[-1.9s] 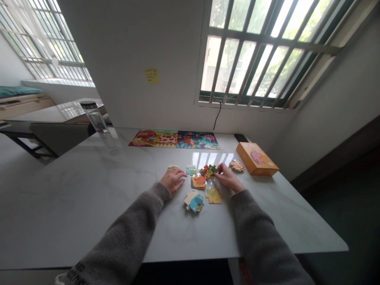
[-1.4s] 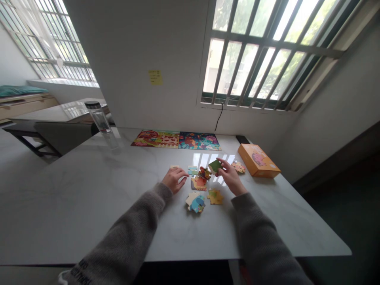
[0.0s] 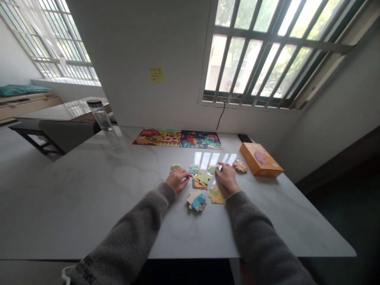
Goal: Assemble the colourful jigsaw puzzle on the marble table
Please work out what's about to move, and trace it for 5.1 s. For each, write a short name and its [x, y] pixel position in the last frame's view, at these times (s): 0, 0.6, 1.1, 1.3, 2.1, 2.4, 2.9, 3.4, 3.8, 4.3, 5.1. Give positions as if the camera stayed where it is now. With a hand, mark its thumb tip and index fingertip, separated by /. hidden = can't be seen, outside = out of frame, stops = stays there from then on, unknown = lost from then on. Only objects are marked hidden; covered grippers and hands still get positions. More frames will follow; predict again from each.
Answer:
green jigsaw piece: [213, 169] [214, 170] [214, 170] [214, 170] [214, 170] [214, 170] [214, 170] [214, 171] [214, 169] [203, 169] [200, 168]
yellow-green patterned jigsaw piece: [202, 179] [201, 178] [217, 185] [217, 187] [216, 192] [218, 190] [217, 191] [218, 190] [218, 190] [218, 190] hidden
left hand: [188, 178]/[192, 178] [188, 178]/[192, 178] [188, 179]/[191, 179] [188, 179]/[192, 179] [188, 180]/[192, 179] [186, 178]/[190, 176] [180, 179]/[180, 169] [185, 175]/[190, 169] [190, 178]/[196, 174] stops
right hand: [218, 170]/[218, 164] [206, 179]/[206, 179] [219, 181]/[217, 179] [217, 182]/[215, 179] [212, 175]/[213, 183] [220, 176]/[217, 177] [221, 190]/[221, 185] [220, 175]/[216, 169] [214, 174]/[210, 166] [203, 173]/[199, 166] [204, 175]/[196, 170]

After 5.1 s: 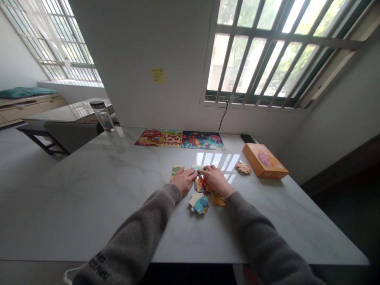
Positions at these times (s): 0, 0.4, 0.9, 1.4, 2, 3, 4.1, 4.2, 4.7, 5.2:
joined jigsaw pieces with tree picture: [176, 172] [177, 171] [164, 170] [164, 173] stops
yellow-green patterned jigsaw piece: hidden hidden hidden [217, 190] hidden [222, 184] [222, 182] [222, 182] [222, 182] hidden
left hand: [193, 180]/[199, 174] [184, 184]/[184, 171] [170, 176]/[172, 167] [181, 179]/[186, 170] [187, 183]/[192, 181] [187, 184]/[193, 183] [165, 174]/[169, 173] [173, 180]/[177, 179] [197, 213]/[201, 195] [196, 206]/[194, 193]
right hand: [206, 176]/[198, 171] [203, 177]/[197, 172] [196, 178]/[193, 172] [209, 185]/[208, 179] [205, 189]/[204, 180] [224, 180]/[220, 176] [221, 204]/[222, 194] [220, 204]/[221, 194] [229, 187]/[227, 180] [207, 187]/[205, 182]

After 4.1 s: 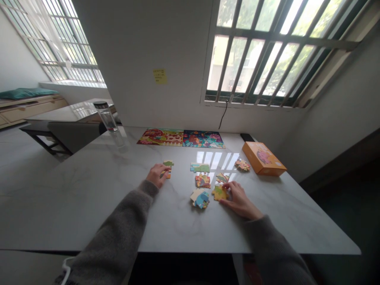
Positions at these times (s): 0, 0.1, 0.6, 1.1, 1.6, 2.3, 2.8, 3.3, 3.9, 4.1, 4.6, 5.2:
orange and red jigsaw piece: [202, 181] [202, 181] [202, 181] [202, 181] [205, 179] [204, 180] [204, 180] [219, 175] stops
blue and cream jigsaw piece: [200, 198] [200, 198] [201, 199] [200, 193] [194, 184] [189, 176] [190, 177] [191, 176] [194, 178] [192, 176] [207, 184] [199, 193]
green and teal jigsaw piece: hidden hidden hidden hidden [200, 198] [200, 198] [200, 198] [200, 198] [200, 197] [201, 198] [222, 176] [212, 184]
left hand: [167, 171]/[171, 170] [175, 176]/[179, 176] [198, 208]/[202, 191] [198, 201]/[195, 189] [195, 190]/[189, 184] [190, 181]/[184, 177] [191, 182]/[186, 178] [192, 181]/[187, 176] [196, 182]/[191, 178] [194, 180]/[189, 176] [208, 188]/[205, 182] [200, 197]/[200, 183]
right hand: [221, 199]/[222, 190] [221, 199]/[221, 190] [229, 184]/[227, 177] [208, 183]/[206, 179] [209, 181]/[212, 177] [204, 187]/[203, 180] [205, 187]/[203, 178] [217, 180]/[217, 171] [201, 204]/[199, 191] [201, 209]/[199, 193] [220, 181]/[224, 170] [211, 188]/[212, 174]

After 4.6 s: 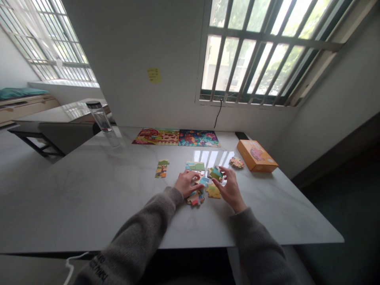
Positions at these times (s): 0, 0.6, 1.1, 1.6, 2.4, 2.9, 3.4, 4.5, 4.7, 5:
blue and cream jigsaw piece: [202, 182] [194, 191] [189, 190] [186, 178] [186, 179] [188, 179] [195, 192] hidden hidden hidden
green and teal jigsaw piece: [216, 173] [205, 181] [206, 185] [217, 182] stops
green and yellow jigsaw piece: hidden hidden [197, 199] [195, 196] [210, 185] [215, 171] stops
teal jigsaw piece with orange plants: hidden hidden hidden hidden [196, 196] [195, 197] [209, 185] [152, 201] [155, 201] [155, 202]
left hand: [203, 185]/[200, 180] [195, 194]/[195, 180] [190, 197]/[191, 188] [186, 183]/[184, 180] [187, 183]/[186, 179] [189, 185]/[188, 182] [194, 199]/[195, 192] [154, 205]/[158, 194] [156, 207]/[159, 198] [156, 206]/[159, 199]
right hand: [214, 178]/[218, 168] [206, 186]/[206, 171] [210, 186]/[208, 180] [196, 206]/[196, 199] [206, 190]/[209, 179] [198, 205]/[197, 198] [207, 189]/[210, 180] [158, 208]/[159, 200] [182, 189]/[178, 187] [198, 198]/[197, 187]

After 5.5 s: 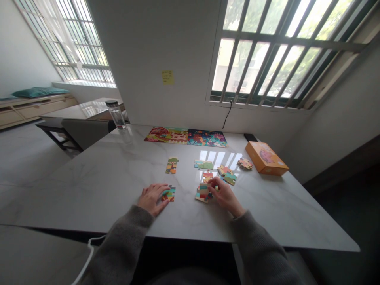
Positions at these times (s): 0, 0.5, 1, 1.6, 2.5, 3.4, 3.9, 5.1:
pink, teal and cream jigsaw piece: [204, 190] [196, 191] [196, 182] [186, 171] [190, 174] [186, 177] [185, 178] [189, 181]
jigsaw piece with green treetop: hidden [204, 195] [207, 194] [207, 192] [204, 190] [213, 188] [211, 189] [207, 192]
left hand: [166, 199]/[170, 190] [194, 202]/[198, 185] [193, 187]/[197, 181] [183, 177]/[186, 171] [190, 179]/[191, 170] [183, 181]/[185, 169] [171, 170]/[174, 165] [183, 185]/[186, 181]
right hand: [209, 186]/[208, 185] [202, 184]/[201, 185] [206, 182]/[204, 177] [208, 186]/[204, 183] [195, 177]/[193, 166] [213, 173]/[208, 171] [211, 174]/[206, 172] [202, 202]/[205, 192]

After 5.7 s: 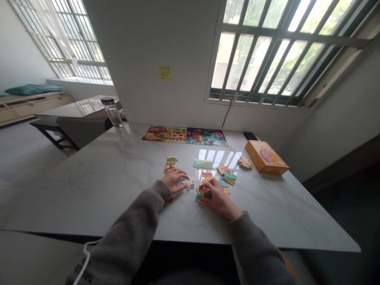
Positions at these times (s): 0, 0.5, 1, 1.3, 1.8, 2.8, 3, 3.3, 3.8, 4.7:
jigsaw piece with green treetop: [207, 193] [192, 174] [187, 180] [189, 179] [189, 179] [180, 163] [178, 164] [178, 165] [178, 163] [181, 163]
left hand: [185, 185]/[188, 180] [188, 176]/[188, 171] [187, 174]/[186, 172] [181, 170]/[183, 169] [172, 163]/[174, 158] [171, 171]/[174, 167] [171, 172]/[174, 167] [172, 171]/[177, 166] [173, 171]/[178, 166] [171, 175]/[175, 166]
right hand: [201, 197]/[201, 190] [196, 172]/[199, 174] [193, 187]/[190, 178] [194, 185]/[192, 176] [194, 185]/[191, 176] [184, 167]/[180, 159] [183, 168]/[178, 163] [185, 168]/[179, 165] [182, 170]/[176, 167] [200, 174]/[194, 173]

